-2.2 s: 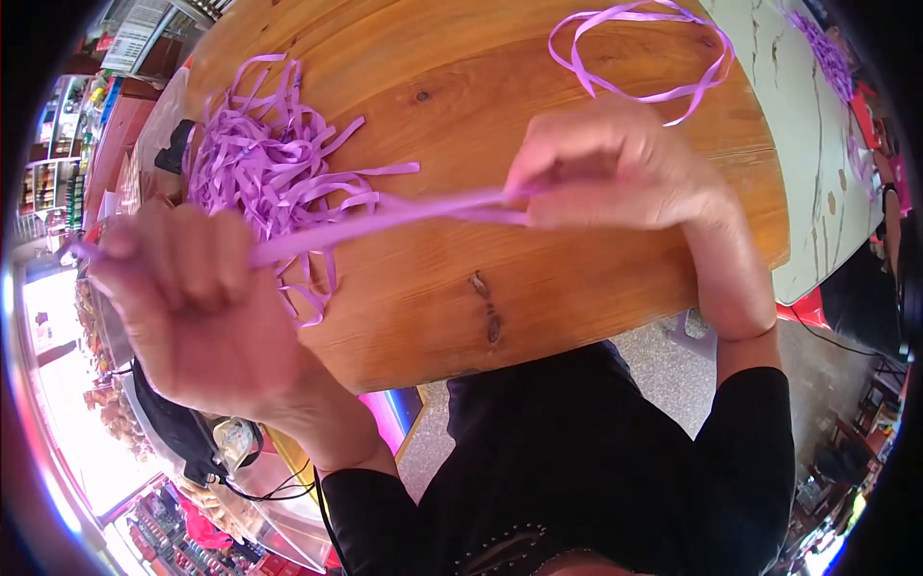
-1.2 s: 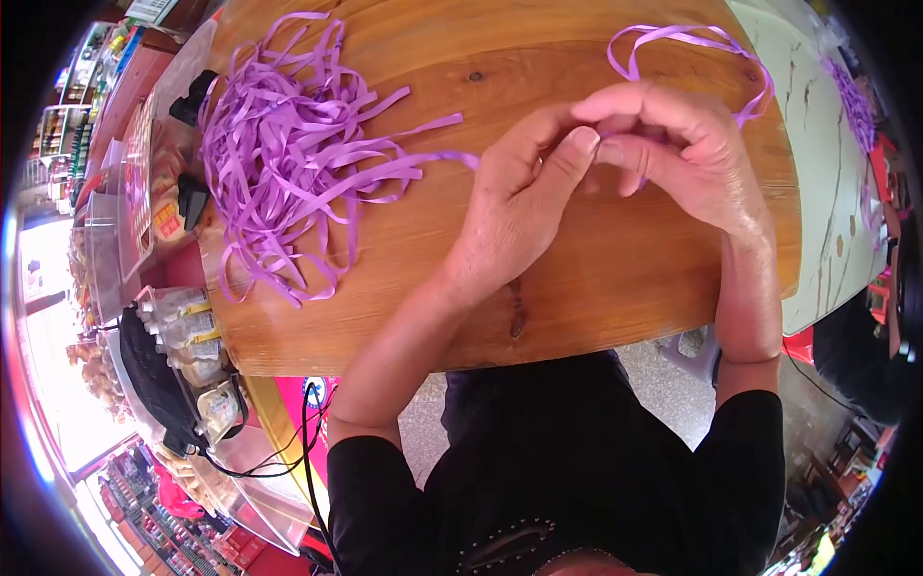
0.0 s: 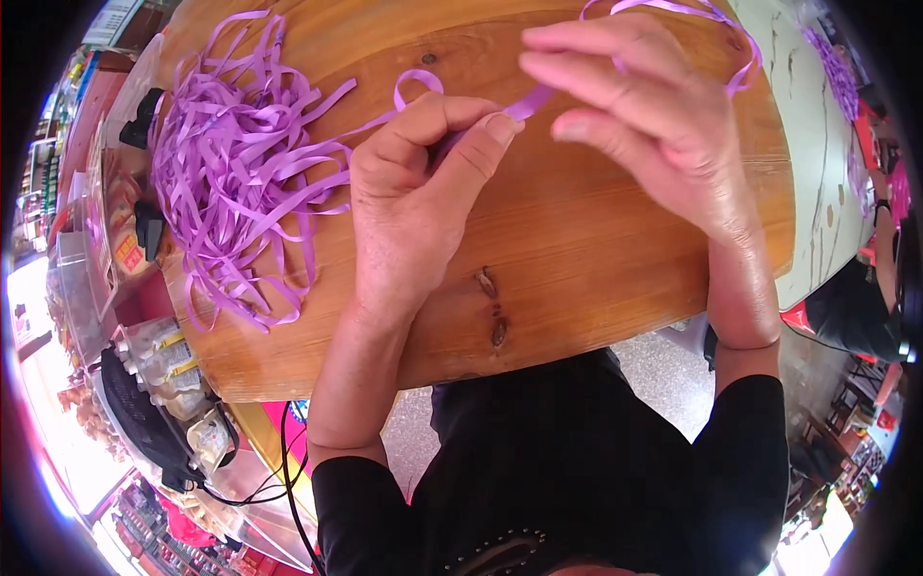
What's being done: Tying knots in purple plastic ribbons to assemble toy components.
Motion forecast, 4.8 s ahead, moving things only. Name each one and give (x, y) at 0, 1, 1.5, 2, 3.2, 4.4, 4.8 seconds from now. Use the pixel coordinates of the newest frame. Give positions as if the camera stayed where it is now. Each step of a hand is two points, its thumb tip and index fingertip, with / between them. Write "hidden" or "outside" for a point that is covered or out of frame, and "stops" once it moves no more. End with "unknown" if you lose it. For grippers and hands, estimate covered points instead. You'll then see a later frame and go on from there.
purple plastic ribbon: (519, 109) (542, 115) (519, 94) (527, 107) (520, 122) (539, 85) (555, 84)
left hand: (506, 124)/(508, 112) (519, 128)/(514, 104) (522, 134)/(519, 100) (523, 136)/(527, 115) (522, 147)/(524, 116) (520, 115)/(513, 75) (518, 124)/(527, 100)
right hand: (567, 115)/(537, 58) (571, 147)/(528, 109) (556, 128)/(517, 93) (554, 139)/(532, 95) (616, 136)/(590, 96) (635, 110)/(571, 95) (597, 126)/(549, 61)

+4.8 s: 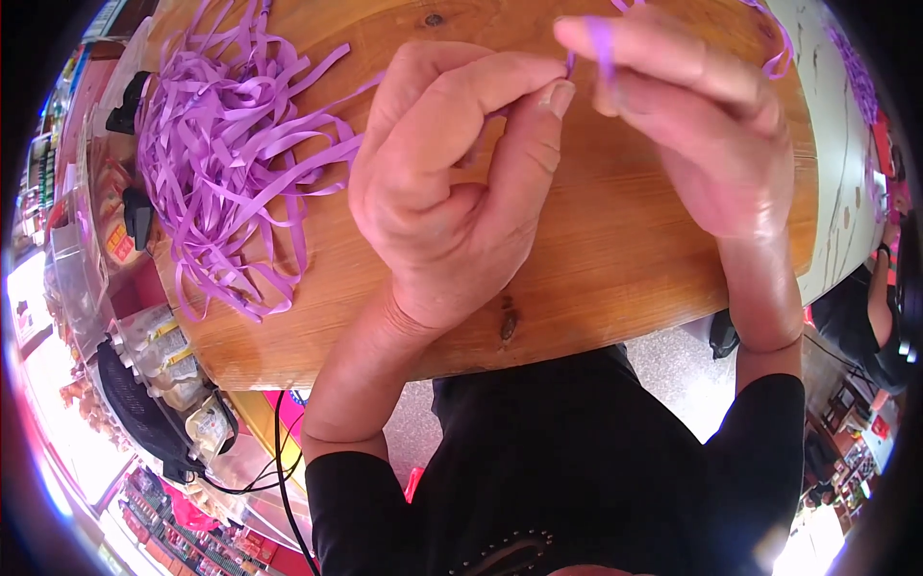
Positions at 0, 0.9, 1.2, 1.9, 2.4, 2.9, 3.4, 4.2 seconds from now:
purple plastic ribbon: (584, 52) (563, 107) (550, 135) (545, 103) (574, 116) (566, 111) (591, 116) (497, 143)
left hand: (537, 96)/(549, 68) (547, 122)/(561, 79) (541, 113)/(547, 84) (547, 109)/(540, 80) (548, 130)/(560, 98) (525, 124)/(543, 87) (563, 147)/(570, 100) (539, 136)/(550, 99)
right hand: (634, 105)/(576, 24) (621, 121)/(589, 66) (604, 161)/(575, 86) (607, 130)/(610, 64) (605, 114)/(588, 103) (610, 113)/(588, 83) (613, 119)/(586, 85) (643, 120)/(632, 85)

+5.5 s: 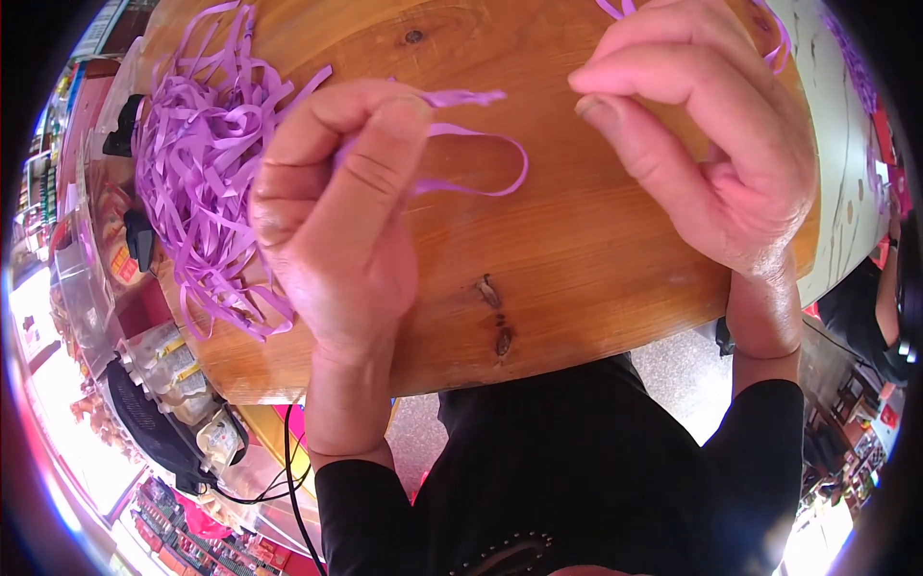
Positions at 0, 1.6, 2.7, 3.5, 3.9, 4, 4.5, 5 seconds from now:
purple plastic ribbon: (454, 130) (544, 21) (509, 143) (263, 127) (223, 209) (229, 217) (211, 204) (391, 211)
left hand: (387, 108)/(399, 83) (435, 108)/(447, 33) (525, 152)/(524, 127) (128, 339)/(120, 330) (137, 399)/(136, 388) (141, 409)/(140, 398) (138, 413)/(133, 395) (134, 323)/(154, 328)

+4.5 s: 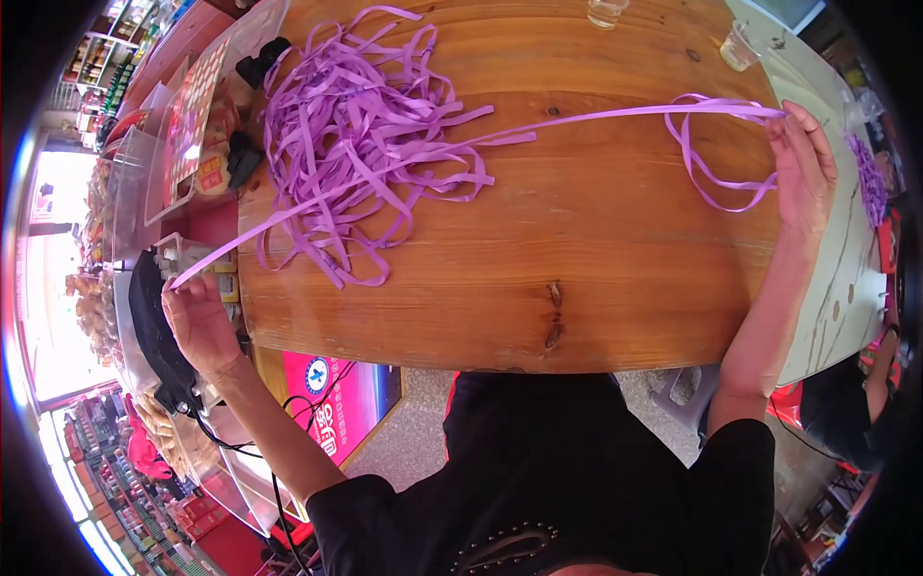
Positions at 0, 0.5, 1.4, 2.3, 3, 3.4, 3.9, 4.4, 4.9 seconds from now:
purple plastic ribbon: (469, 143) (548, 200) (620, 198) (624, 200) (614, 201) (619, 212) (619, 217) (621, 224) (623, 229)
left hand: (172, 297)/(178, 278) (254, 203)/(272, 217) (584, 197)/(588, 178) (611, 217)/(620, 195) (606, 218)/(619, 196) (604, 224)/(612, 201) (605, 232)/(615, 209) (608, 235)/(617, 211) (607, 243)/(615, 221)
right hand: (795, 127)/(787, 101) (821, 133)/(800, 103) (674, 191)/(670, 165) (645, 211)/(645, 186) (638, 224)/(636, 203) (636, 229)/(638, 204) (634, 232)/(636, 209) (636, 238)/(638, 213) (639, 243)/(641, 218)

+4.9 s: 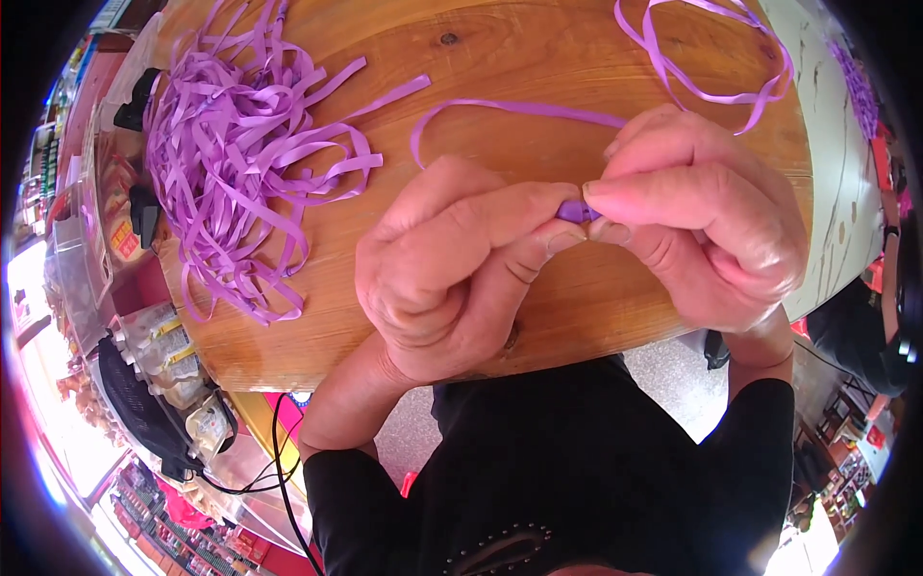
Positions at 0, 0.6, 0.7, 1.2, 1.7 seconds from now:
left hand: (555, 230)/(562, 199) (560, 221)/(562, 176) (557, 225)/(559, 180) (553, 228)/(551, 191) (546, 212)/(547, 166)
right hand: (606, 227)/(605, 194) (611, 220)/(599, 191) (609, 219)/(602, 192) (598, 227)/(591, 196) (588, 219)/(583, 189)

